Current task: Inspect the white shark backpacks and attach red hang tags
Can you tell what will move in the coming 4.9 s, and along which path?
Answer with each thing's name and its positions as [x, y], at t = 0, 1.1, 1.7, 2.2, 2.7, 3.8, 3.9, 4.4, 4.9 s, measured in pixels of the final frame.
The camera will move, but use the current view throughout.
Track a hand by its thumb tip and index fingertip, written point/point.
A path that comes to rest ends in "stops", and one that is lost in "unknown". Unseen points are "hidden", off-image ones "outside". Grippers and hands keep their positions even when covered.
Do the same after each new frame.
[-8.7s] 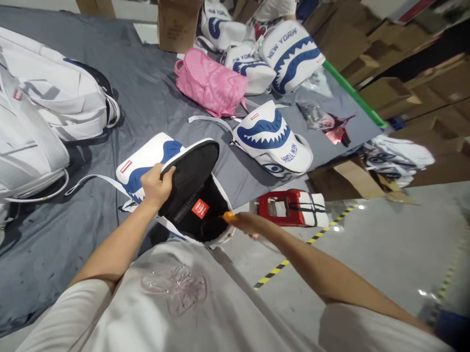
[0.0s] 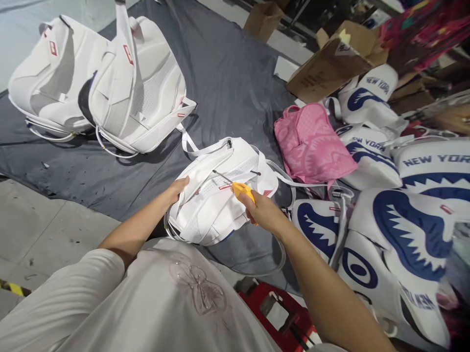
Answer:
orange air blow gun: [243, 192] [257, 225] [291, 237] [300, 238] hidden [226, 250] [227, 254] [224, 258] [193, 276]
white shark backpack: [219, 193] [227, 194] [235, 201] [232, 197] [243, 212] [234, 195] [236, 193] [238, 194] [233, 196]
left hand: [190, 177]/[195, 181] [202, 179]/[207, 182] [228, 220]/[221, 197] [212, 209]/[216, 214] [221, 214]/[222, 203] [194, 179]/[207, 193] [192, 178]/[206, 194] [195, 180]/[210, 197] [200, 185]/[211, 201]
right hand: [239, 194]/[240, 202] [254, 226]/[247, 226] [282, 244]/[277, 243] [286, 247]/[276, 244] unknown

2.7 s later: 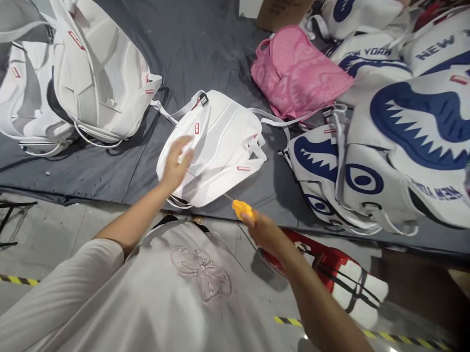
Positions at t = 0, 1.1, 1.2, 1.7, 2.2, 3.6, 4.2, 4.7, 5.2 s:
orange air blow gun: hidden [222, 201] [223, 203] [221, 208] [195, 229] [200, 233] hidden hidden hidden
white shark backpack: [211, 149] [214, 147] [214, 145] [215, 144] [209, 145] [202, 149] [210, 169] [208, 166] [203, 162]
left hand: [190, 155]/[193, 149] [172, 144]/[190, 155] [170, 144]/[189, 155] [173, 144]/[193, 157] [176, 146]/[192, 159] [169, 194]/[179, 182] [218, 187]/[215, 185] [224, 153]/[217, 154] [222, 142]/[212, 146]

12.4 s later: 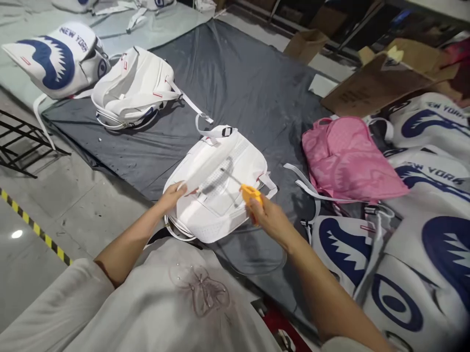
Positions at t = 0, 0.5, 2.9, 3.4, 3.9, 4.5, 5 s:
orange air blow gun: [251, 196] [239, 155] [255, 230] [218, 239] [222, 231] [220, 250] [197, 256]
white shark backpack: [217, 184] [208, 176] [213, 174] [212, 173] [216, 172] [216, 171] [213, 167]
left hand: [186, 182]/[190, 184] [173, 175]/[183, 187] [220, 196]/[219, 185] [174, 175]/[180, 182] [182, 173]/[194, 185] [185, 171]/[198, 185] [186, 186]/[189, 190]
right hand: [251, 200]/[246, 202] [227, 166]/[233, 171] [253, 232]/[252, 230] [215, 243]/[219, 249] [216, 237]/[219, 241] [217, 258]/[216, 261] [190, 260]/[191, 264]

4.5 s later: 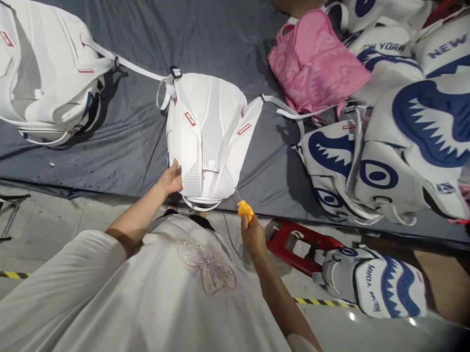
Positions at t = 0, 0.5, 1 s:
orange air blow gun: [245, 210] [228, 226] [227, 228]
left hand: [177, 155]/[196, 163] [189, 171]/[191, 172] [212, 205]/[223, 190]
right hand: [247, 219]/[245, 221] [225, 233]/[226, 235] [230, 230]/[225, 233]

